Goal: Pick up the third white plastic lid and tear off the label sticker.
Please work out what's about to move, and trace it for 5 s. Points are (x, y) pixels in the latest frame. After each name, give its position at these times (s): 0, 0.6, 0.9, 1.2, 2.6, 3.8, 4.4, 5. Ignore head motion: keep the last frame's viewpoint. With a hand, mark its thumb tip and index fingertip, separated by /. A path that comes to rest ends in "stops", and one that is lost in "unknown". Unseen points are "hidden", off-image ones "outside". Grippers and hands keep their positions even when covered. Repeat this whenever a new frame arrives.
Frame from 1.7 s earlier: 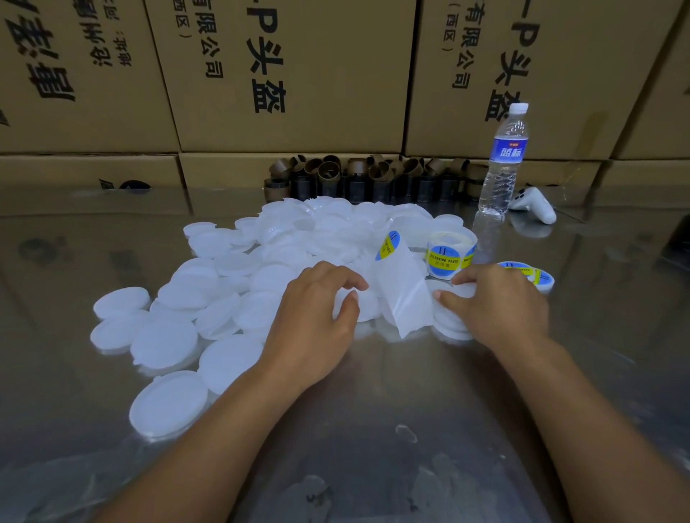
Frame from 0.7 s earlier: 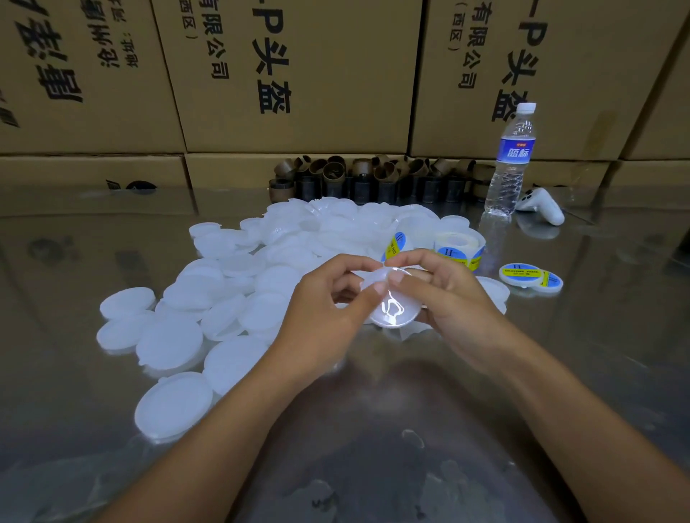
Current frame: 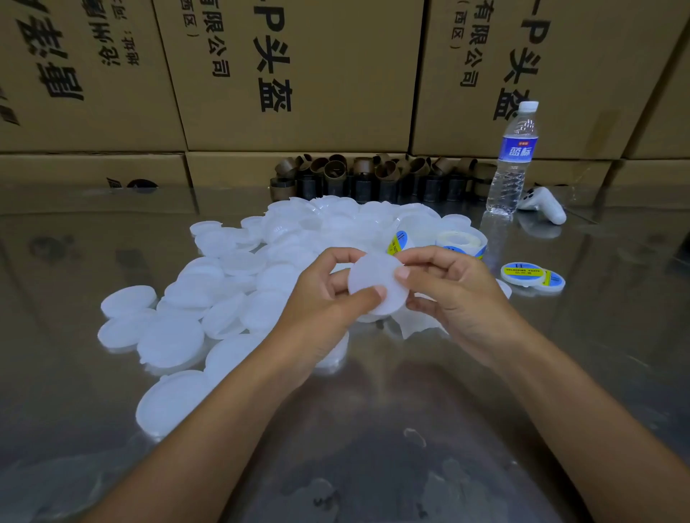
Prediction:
white plastic lid: (378, 284) (349, 284) (343, 284) (335, 284) (346, 286) (339, 281) (332, 277) (332, 278)
blue and yellow round sticker: (397, 244) (397, 244) (392, 247) (404, 239) (399, 277) (395, 279) (449, 273) (424, 226)
label roll with white backing strip: (418, 237) (397, 290) (397, 294) (407, 289) (367, 325) (363, 318) (362, 306) (386, 354)
left hand: (384, 285)/(374, 262) (355, 272)/(362, 254) (347, 270)/(356, 249) (346, 259)/(350, 246) (363, 300)/(384, 257) (362, 290)/(367, 250) (357, 282)/(358, 246) (308, 243)/(343, 238)
right hand: (390, 272)/(389, 261) (397, 277)/(406, 252) (395, 280)/(402, 262) (407, 288)/(380, 264) (397, 270)/(399, 246) (416, 270)/(402, 261) (433, 255)/(431, 258) (424, 240)/(433, 213)

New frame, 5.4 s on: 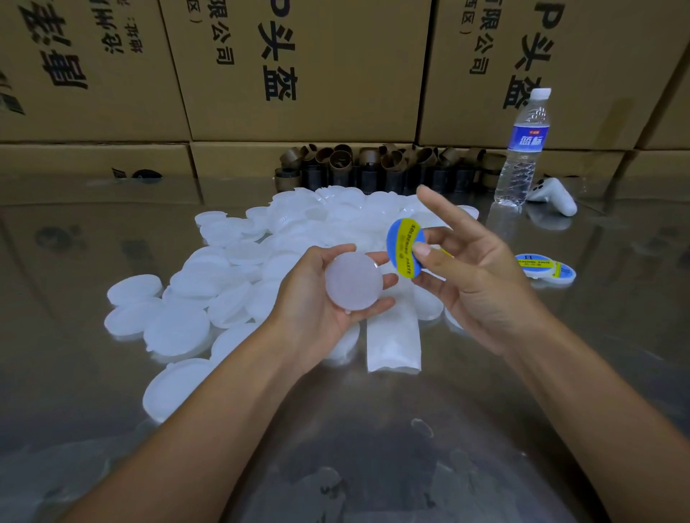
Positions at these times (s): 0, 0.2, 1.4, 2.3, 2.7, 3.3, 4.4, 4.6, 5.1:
white plastic lid: (354, 280) (364, 292) (378, 295) (377, 295) (376, 294) (372, 293) (377, 291) (381, 284) (378, 284)
blue and yellow round sticker: (405, 248) (395, 280) (379, 294) (379, 293) (379, 292) (374, 292) (382, 290) (386, 282) (382, 284)
left hand: (348, 250)/(367, 246) (338, 235)/(383, 262) (346, 234)/(397, 264) (341, 232)/(417, 261) (343, 235)/(408, 260) (360, 254)/(397, 259) (378, 250)/(416, 262) (378, 238)/(414, 251) (369, 239)/(400, 263)
right hand: (415, 252)/(414, 193) (402, 263)/(405, 202) (378, 270)/(382, 239) (383, 275)/(379, 253) (382, 274)/(380, 249) (385, 280)/(377, 266) (378, 276)/(384, 276) (383, 261)/(393, 264) (382, 262)/(384, 269)

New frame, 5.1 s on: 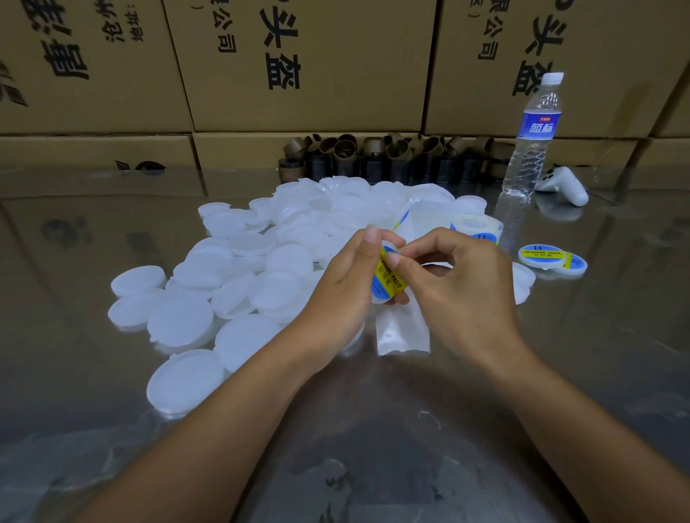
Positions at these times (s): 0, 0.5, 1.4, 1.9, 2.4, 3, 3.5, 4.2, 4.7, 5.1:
white plastic lid: (384, 274) (380, 273) (369, 267) (366, 266) (363, 268) (358, 266) (369, 268) (370, 273) stops
blue and yellow round sticker: (388, 274) (383, 275) (370, 274) (367, 273) (365, 279) (359, 279) (373, 275) (379, 275) stops
left hand: (374, 227)/(406, 253) (366, 222)/(405, 246) (348, 217)/(398, 236) (335, 211)/(392, 235) (332, 215)/(388, 247) (326, 213)/(389, 244) (339, 211)/(397, 250) (347, 207)/(401, 256) (363, 218)/(400, 251) (355, 215)/(395, 247)
right hand: (388, 251)/(390, 258) (384, 256)/(385, 264) (376, 262)/(381, 268) (377, 263)/(382, 268) (380, 266)/(389, 271) (375, 266)/(388, 273) (390, 256)/(394, 266) (364, 284)/(385, 266) (377, 270)/(391, 266) (375, 275)/(390, 271)

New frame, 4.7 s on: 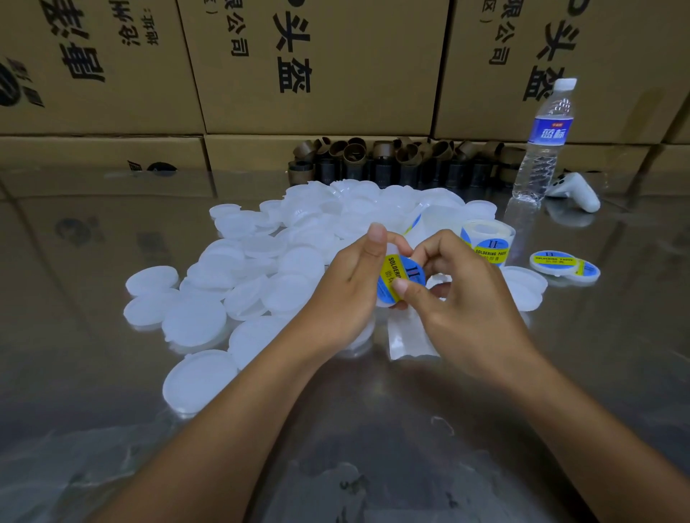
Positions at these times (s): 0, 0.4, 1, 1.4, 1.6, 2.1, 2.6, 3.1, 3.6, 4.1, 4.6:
blue and yellow round sticker: (400, 278) (396, 279) (399, 282) (401, 283) (403, 287) (404, 290) (407, 290) stops
left hand: (379, 223)/(414, 256) (371, 220)/(409, 252) (379, 226)/(416, 258) (378, 224)/(417, 257) (383, 229)/(422, 258) (384, 232)/(421, 265) (388, 235)/(426, 266) (389, 237)/(430, 271) (387, 232)/(434, 272) stops
right hand: (391, 275)/(406, 271) (389, 280)/(405, 276) (393, 270)/(405, 271) (400, 265)/(412, 271) (401, 266)/(412, 275) (403, 266)/(411, 277) (408, 272)/(413, 280) (407, 275)/(407, 283) (409, 276)/(404, 288) stops

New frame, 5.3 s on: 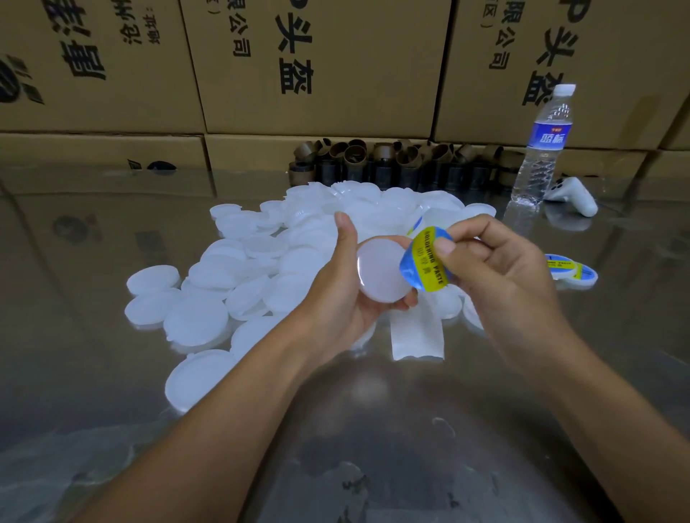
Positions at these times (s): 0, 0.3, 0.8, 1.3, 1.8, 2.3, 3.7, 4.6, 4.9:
white plastic lid: (384, 271) (397, 277) (406, 278) (406, 278) (408, 278) (415, 276) (414, 275) (417, 275) (411, 274)
blue and yellow round sticker: (429, 260) (413, 275) (411, 277) (411, 279) (412, 279) (419, 275) (415, 275) (417, 275) (411, 274)
left hand: (344, 211)/(422, 248) (359, 220)/(442, 260) (367, 227)/(436, 251) (364, 228)/(429, 253) (367, 223)/(441, 245) (426, 305)/(438, 250) (403, 254)/(424, 244) (403, 257)/(403, 264) (400, 255)/(402, 263)
right hand: (429, 245)/(443, 245) (401, 261)/(420, 254) (391, 261)/(410, 253) (392, 263)/(411, 259) (392, 265)/(412, 260) (402, 261)/(427, 247) (429, 245)/(407, 260) (418, 247)/(408, 258) (411, 261)/(395, 256)

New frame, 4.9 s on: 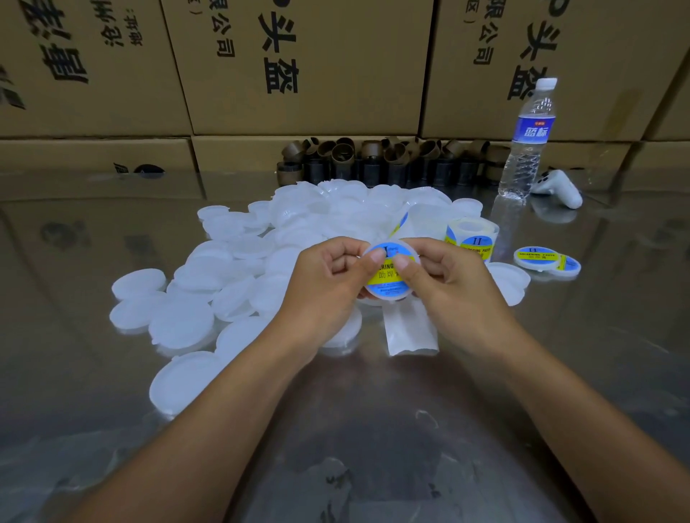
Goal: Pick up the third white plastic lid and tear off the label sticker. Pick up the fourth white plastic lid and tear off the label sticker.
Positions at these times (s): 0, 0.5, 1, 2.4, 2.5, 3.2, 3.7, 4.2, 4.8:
white plastic lid: (390, 270) (385, 259) (387, 260) hidden hidden (569, 265) stops
blue and yellow round sticker: (390, 270) (385, 258) (387, 259) hidden hidden (569, 264) stops
label roll with white backing strip: (410, 324) (410, 324) (410, 324) (410, 324) (410, 324) (410, 324) (410, 324) (410, 324) (412, 296)
white plastic lid: hidden hidden hidden (493, 289) (493, 289) (431, 262) (403, 244) (397, 244) (348, 261)
left hand: (383, 251)/(384, 259) (391, 266)/(381, 240) (389, 259)/(387, 234) (346, 245)/(363, 234) (350, 245)/(367, 235) (381, 249)/(398, 233) (385, 243)/(385, 239) (384, 237)/(374, 212) (342, 244)/(359, 233)
right hand: (393, 257)/(378, 252) (387, 257)/(391, 241) (403, 252)/(380, 250) (558, 244)/(578, 230) (505, 249)/(524, 246) (412, 242)/(420, 248) (423, 232)/(426, 233) (405, 243)/(387, 240) (406, 252)/(394, 241)

